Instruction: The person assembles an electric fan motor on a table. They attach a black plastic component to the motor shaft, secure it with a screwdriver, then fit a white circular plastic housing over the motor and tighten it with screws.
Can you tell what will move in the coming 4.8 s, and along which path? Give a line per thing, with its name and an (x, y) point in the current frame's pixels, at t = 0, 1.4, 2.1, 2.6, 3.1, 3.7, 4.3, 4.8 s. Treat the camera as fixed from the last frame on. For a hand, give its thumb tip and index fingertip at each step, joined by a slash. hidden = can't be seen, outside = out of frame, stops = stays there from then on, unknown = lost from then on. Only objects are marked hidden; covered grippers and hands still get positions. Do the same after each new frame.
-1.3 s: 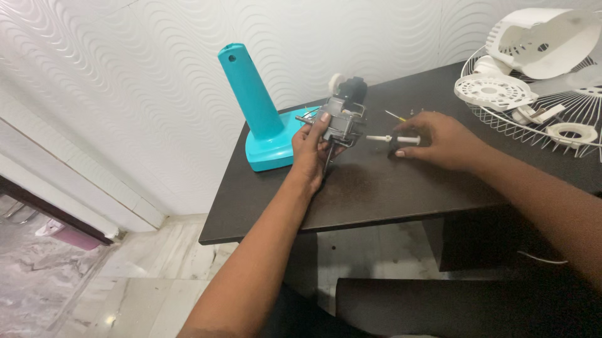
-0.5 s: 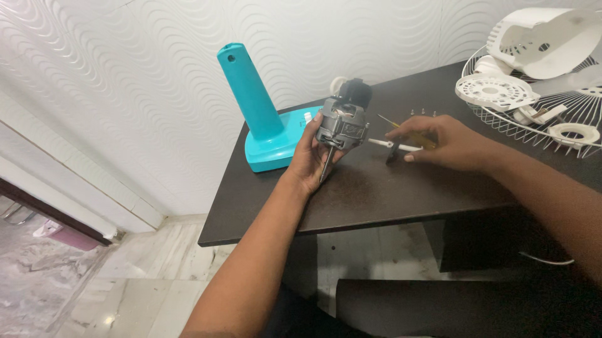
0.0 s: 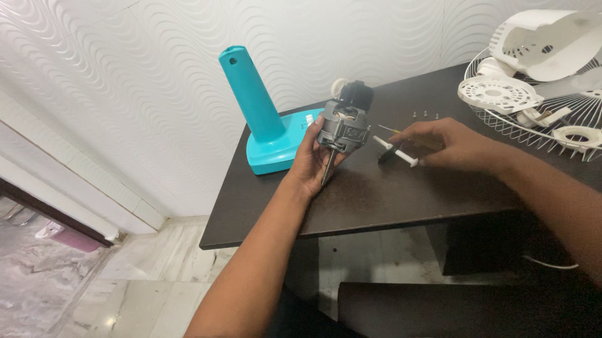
grey metal fan motor: (344, 127) (348, 131) (352, 132) (362, 133) (367, 139) stops
black plastic cover with white pin: (391, 151) (372, 104) (370, 104) (382, 108) (389, 117) (393, 119) (392, 121) (395, 124)
yellow screwdriver: (410, 137) (402, 103) (415, 102) (405, 94) (414, 95) (421, 105) stops
left hand: (318, 117)/(341, 117) (322, 117)/(349, 118) (328, 117)/(354, 124) (339, 122)/(354, 129) (349, 127)/(359, 138) (355, 132)/(357, 135) (359, 137)/(357, 134) (366, 142)/(355, 126)
right hand: (418, 165)/(390, 141) (401, 126)/(388, 103) (397, 119)/(391, 101) (395, 124)/(392, 107) (392, 132)/(399, 108) (402, 122)/(408, 116) (404, 125)/(406, 117) (404, 128)/(407, 119)

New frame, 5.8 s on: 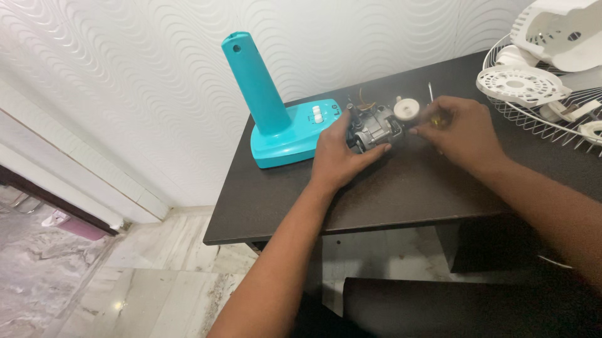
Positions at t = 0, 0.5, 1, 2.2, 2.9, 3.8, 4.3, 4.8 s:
grey metal fan motor: (376, 128) (375, 127) (375, 127) (376, 129) (380, 130) (386, 133) (387, 134) (387, 128)
yellow screwdriver: (436, 115) (434, 116) (435, 116) (426, 67) (408, 77) (422, 104) (441, 109) (444, 103)
left hand: (387, 147)/(363, 113) (386, 146)/(364, 106) (387, 148)/(364, 104) (388, 151)/(367, 106) (389, 153)/(370, 107) (388, 158)/(382, 109) (392, 160)/(384, 110) (396, 158)/(370, 103)
right hand: (414, 130)/(424, 121) (415, 130)/(427, 118) (420, 128)/(425, 119) (424, 71)/(428, 69) (402, 85)/(420, 72) (424, 103)/(421, 112) (436, 121)/(422, 110) (434, 114)/(423, 117)

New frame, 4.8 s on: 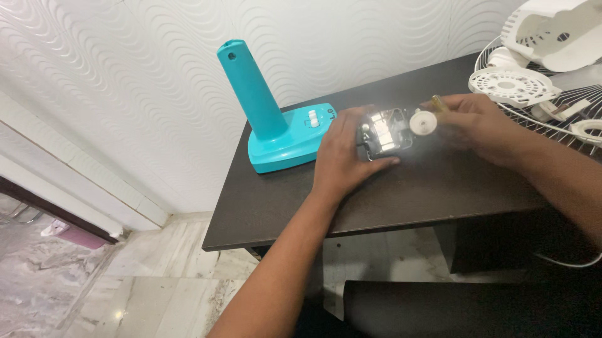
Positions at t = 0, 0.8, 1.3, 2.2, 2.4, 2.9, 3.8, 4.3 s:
grey metal fan motor: (386, 131) (387, 129) (393, 139) (387, 135) (383, 129) (388, 121) (396, 121) (387, 100)
yellow screwdriver: (440, 106) (445, 101) (444, 102) (447, 103) (449, 102) (457, 95) (414, 138) (419, 87)
left hand: (395, 161)/(368, 108) (395, 155)/(361, 112) (369, 110)/(374, 105) (385, 100)/(392, 100) (370, 100)/(376, 97) (356, 105)/(364, 98) (363, 105)/(366, 85) (398, 108)/(372, 75)
right hand: (431, 117)/(420, 120) (426, 114)/(416, 110) (426, 114)/(419, 116) (429, 117)/(423, 111) (432, 115)/(424, 110) (442, 101)/(434, 104) (390, 156)/(420, 115) (406, 124)/(428, 107)

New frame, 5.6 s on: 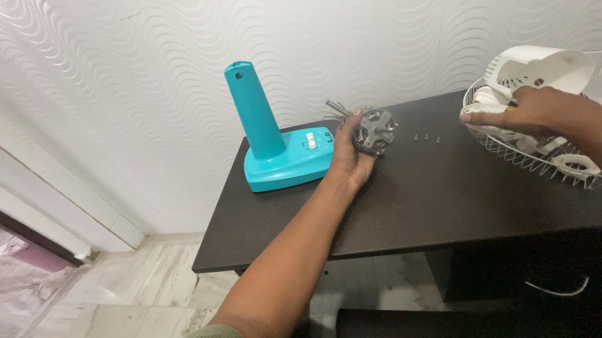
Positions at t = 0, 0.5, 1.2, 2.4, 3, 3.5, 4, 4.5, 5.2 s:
grey metal fan motor: (374, 131) (375, 130) (365, 135) (381, 147) (385, 133) (393, 123) (400, 129) (399, 138) (399, 140)
black plastic cover with white pin: hidden hidden hidden hidden (393, 150) (393, 152) (400, 160) (402, 164) (413, 166)
yellow screwdriver: (511, 109) (493, 124) (454, 157) hidden hidden (456, 145) (464, 144) (468, 138) (461, 131)
white round perforated motor plate: (491, 115) (497, 67) (399, 114) (390, 120) (395, 110) (405, 104) (407, 107) (399, 112) (401, 115)
left hand: (361, 111)/(363, 109) (359, 110)/(366, 107) (354, 106)/(373, 105) (350, 109)/(379, 105) (360, 122)/(385, 112) (392, 140)/(397, 141) (399, 160)/(389, 157) (396, 134)/(362, 145) (422, 143)/(368, 92)
right hand: (477, 121)/(518, 116) (496, 81)/(513, 82) (412, 107)/(403, 120) (401, 107)/(402, 115) (409, 98)/(417, 102) (421, 96)/(414, 111) (416, 104)/(415, 123) (409, 108)/(412, 126) (415, 104)/(415, 99)

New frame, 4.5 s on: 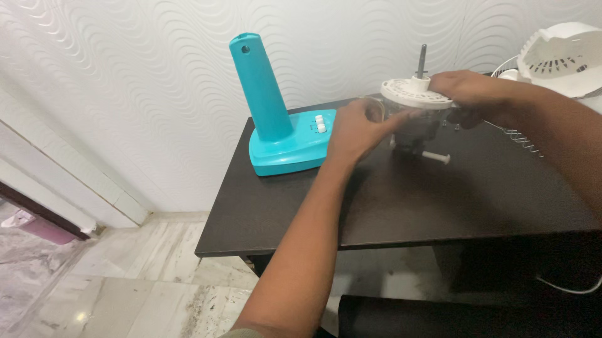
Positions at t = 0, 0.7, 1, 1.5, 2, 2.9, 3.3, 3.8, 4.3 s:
grey metal fan motor: (416, 122) (415, 124) (411, 128) (407, 130) (414, 136) (414, 143) stops
black plastic cover with white pin: (417, 150) (429, 152) (428, 148) (425, 147) hidden hidden hidden hidden hidden
yellow screwdriver: (491, 124) (485, 115) (482, 111) (477, 103) (482, 110) (484, 114) stops
white round perforated motor plate: (417, 94) (418, 97) (420, 101) (419, 101) (428, 106) (428, 112) stops
left hand: (413, 118)/(375, 129) (443, 127)/(384, 71) (440, 133)/(396, 73) (433, 130)/(398, 89) (440, 140)/(394, 77) (435, 147)/(405, 91) (434, 146)/(409, 98) (437, 146)/(403, 88) (441, 146)/(407, 94)
right hand: (428, 90)/(429, 109) (435, 85)/(434, 80) (436, 89)/(431, 86) (439, 124)/(457, 72) (438, 143)/(457, 83) (437, 148)/(460, 84) (439, 152)/(459, 86) (436, 150)/(460, 86) (441, 146)/(462, 85)

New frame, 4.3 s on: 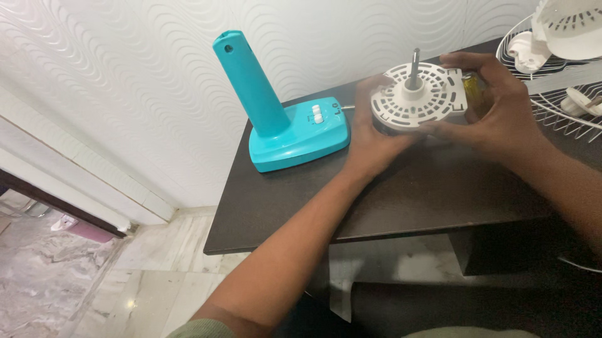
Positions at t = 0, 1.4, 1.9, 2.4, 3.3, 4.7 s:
grey metal fan motor: (401, 130) (401, 126) (399, 125) (390, 119) (378, 115) (388, 120)
black plastic cover with white pin: hidden (422, 136) (422, 136) (411, 133) (399, 129) (406, 131)
yellow screwdriver: (473, 93) (471, 83) (471, 82) (502, 39) (458, 104) (437, 82)
white round perforated motor plate: (415, 95) (413, 93) (411, 92) (400, 86) (386, 84) (397, 87)
left hand: (428, 131)/(390, 79) (428, 126)/(395, 85) (428, 125)/(395, 84) (411, 119)/(383, 81) (404, 110)/(371, 81) (416, 117)/(382, 81)
right hand: (428, 131)/(445, 63) (437, 127)/(431, 89) (437, 124)/(429, 87) (473, 49)/(474, 26) (467, 106)/(469, 99) (418, 96)/(415, 85)

